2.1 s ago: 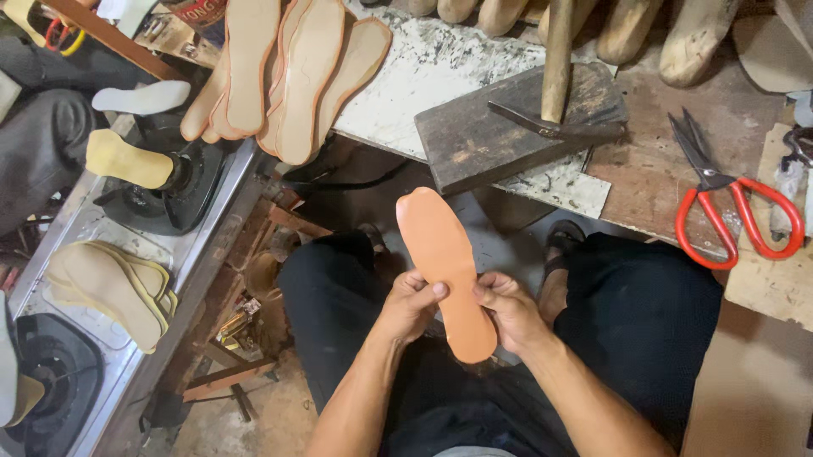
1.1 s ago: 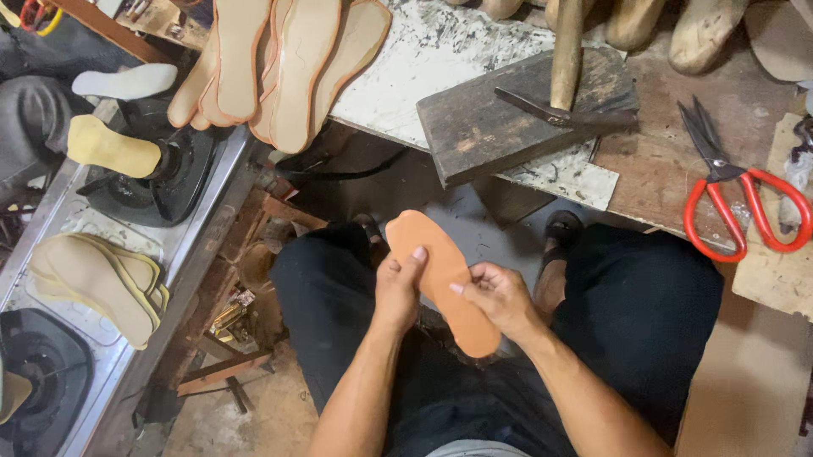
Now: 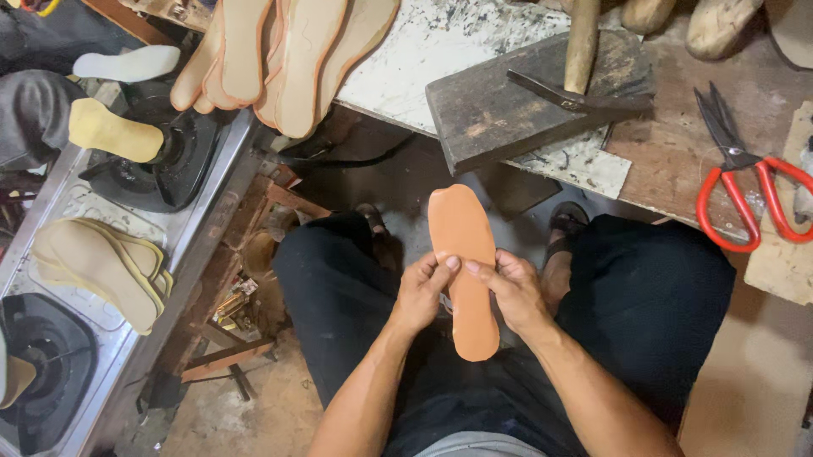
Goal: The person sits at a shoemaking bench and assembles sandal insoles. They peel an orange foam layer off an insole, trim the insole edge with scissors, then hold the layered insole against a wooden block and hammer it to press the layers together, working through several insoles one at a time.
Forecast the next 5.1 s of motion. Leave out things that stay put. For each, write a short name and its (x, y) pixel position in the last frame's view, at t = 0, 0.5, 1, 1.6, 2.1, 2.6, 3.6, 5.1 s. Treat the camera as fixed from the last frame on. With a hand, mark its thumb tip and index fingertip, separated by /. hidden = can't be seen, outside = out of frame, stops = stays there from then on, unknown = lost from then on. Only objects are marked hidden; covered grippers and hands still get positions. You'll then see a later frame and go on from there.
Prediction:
orange foam-covered insole: (466, 270) (465, 279) (466, 292) (454, 282) (443, 264) (458, 274) (470, 288) (467, 289)
left hand: (454, 261)/(465, 263) (460, 278)/(467, 266) (467, 282)/(474, 277) (452, 267)/(460, 260) (434, 251)/(434, 232) (445, 265)/(433, 233) (446, 258)/(451, 242) (441, 257)/(445, 244)
right hand: (474, 265)/(469, 259) (486, 254)/(478, 250) (487, 252)/(487, 242) (497, 250)/(497, 230) (462, 282)/(466, 253) (467, 279)/(470, 247) (487, 258)/(481, 245) (498, 257)/(489, 258)

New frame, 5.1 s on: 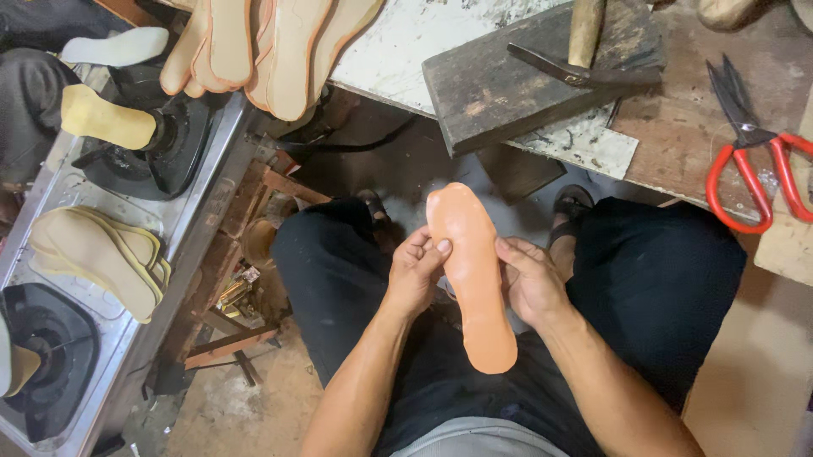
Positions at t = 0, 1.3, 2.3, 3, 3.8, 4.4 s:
orange foam-covered insole: (473, 275) (484, 295) (478, 260) (443, 229) (429, 224) (485, 232)
left hand: (445, 244)/(449, 230) (470, 268)/(477, 256) (475, 274)/(483, 249) (446, 241)/(447, 224) (456, 255)/(458, 237) (469, 267)/(459, 238)
right hand: (503, 243)/(494, 244) (521, 230)/(518, 239) (509, 239)/(502, 241) (489, 257)/(484, 254) (498, 246)/(492, 249) (493, 251)/(505, 245)

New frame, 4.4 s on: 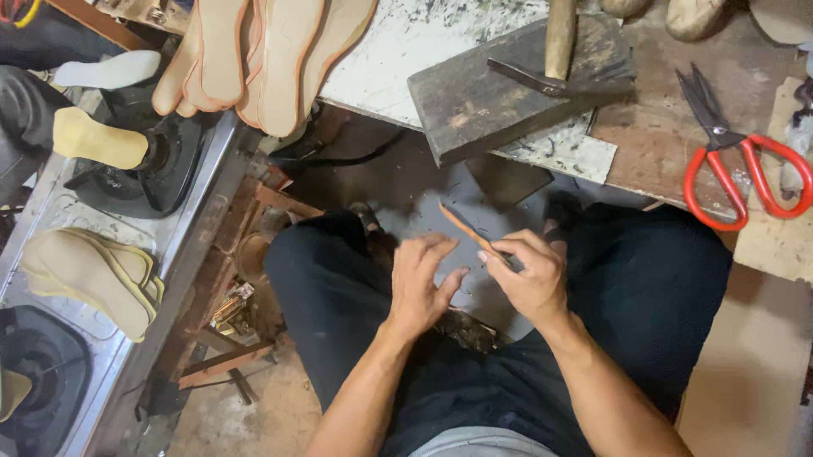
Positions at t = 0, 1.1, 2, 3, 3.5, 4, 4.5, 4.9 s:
orange foam-covered insole: (478, 239) (463, 282) (465, 297) (471, 305) (473, 307) (472, 308) (476, 313) (477, 312)
left hand: (463, 274)/(452, 245) (473, 291)/(472, 281) (463, 270)/(463, 263) (467, 279)/(468, 272) (451, 257)/(456, 250) (452, 254)/(455, 248) (462, 262)/(464, 255) (463, 260)/(466, 253)
right hand: (486, 257)/(497, 250) (480, 277)/(478, 273) (479, 282)/(479, 262) (499, 257)/(489, 261) (471, 277)/(473, 266) (499, 260)/(480, 259) (499, 252)/(492, 253) (498, 248)/(492, 251)

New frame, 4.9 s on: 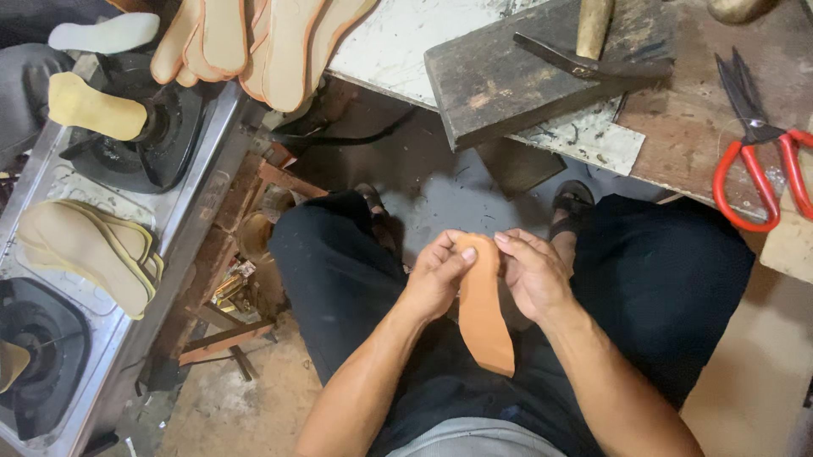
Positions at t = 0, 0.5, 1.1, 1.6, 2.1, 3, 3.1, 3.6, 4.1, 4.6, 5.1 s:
orange foam-covered insole: (481, 303) (471, 294) (490, 255) (488, 256) (477, 268) (479, 259) (482, 264) (490, 271) (474, 246) (475, 235) (440, 233)
left hand: (470, 250)/(473, 243) (439, 223)/(452, 223) (474, 259)/(475, 251) (473, 265)/(475, 249) (464, 273)/(471, 257) (470, 262)/(473, 254) (472, 268)/(476, 258) (482, 279)/(484, 266) (462, 246)/(465, 239) (478, 274)/(481, 248) (461, 269)/(461, 245)
right hand: (506, 238)/(499, 242) (488, 251)/(476, 253) (482, 254)/(494, 238) (500, 249)/(501, 243) (502, 254)/(493, 256) (508, 247)/(491, 251) (495, 249)/(488, 251) (500, 250)/(497, 247) (497, 249)/(492, 244) (513, 244)/(498, 244) (484, 268)/(487, 260)

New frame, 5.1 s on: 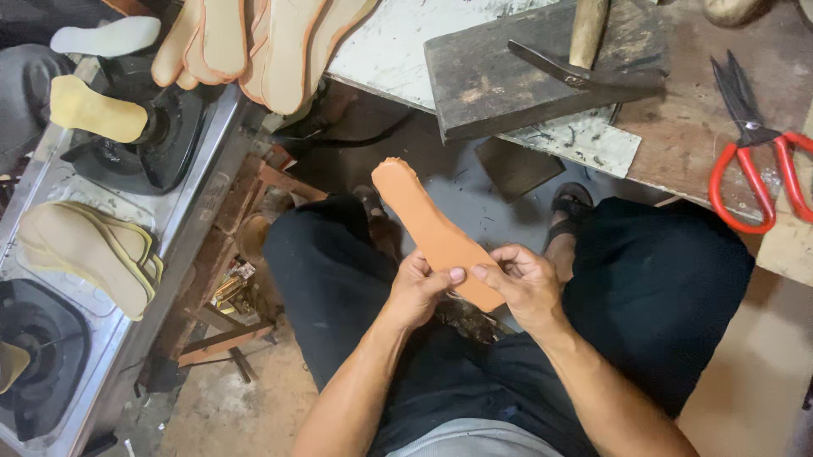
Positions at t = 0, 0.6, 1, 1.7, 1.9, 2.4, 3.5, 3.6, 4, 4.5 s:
orange foam-covered insole: (438, 236) (446, 251) (447, 242) (459, 249) (462, 253) (430, 230) (425, 230) (428, 229) (439, 218) (462, 276)
left hand: (459, 273)/(459, 248) (457, 287)/(464, 263) (462, 282)/(465, 257) (466, 292)/(475, 268) (467, 297)/(476, 266) (450, 258)/(449, 232) (444, 254)/(442, 229) (444, 253)/(444, 229) (465, 257)/(472, 254) (465, 280)/(471, 271)
right hand: (483, 271)/(485, 263) (494, 277)/(485, 276) (479, 282)/(484, 269) (506, 261)/(488, 267) (496, 261)/(489, 268) (479, 268)/(485, 257) (503, 264)/(495, 262) (504, 259)/(496, 258) (485, 257)/(492, 246) (469, 288)/(475, 274)

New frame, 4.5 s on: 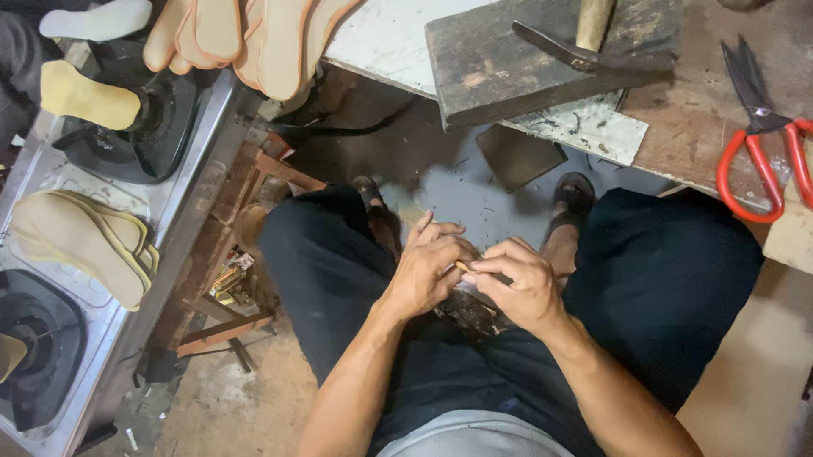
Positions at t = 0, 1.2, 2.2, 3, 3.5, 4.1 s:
orange foam-covered insole: (464, 267) (474, 266) (472, 284) stops
left hand: (467, 270)/(472, 261) (470, 276)/(469, 270) (480, 266)/(481, 254) (486, 276)/(484, 267) (462, 239)/(457, 223) (412, 210)/(439, 223)
right hand: (471, 278)/(477, 264) (496, 254)/(490, 252) (499, 257)/(495, 245) (497, 258)/(495, 252) (477, 261)/(477, 245) (481, 256)/(480, 250)

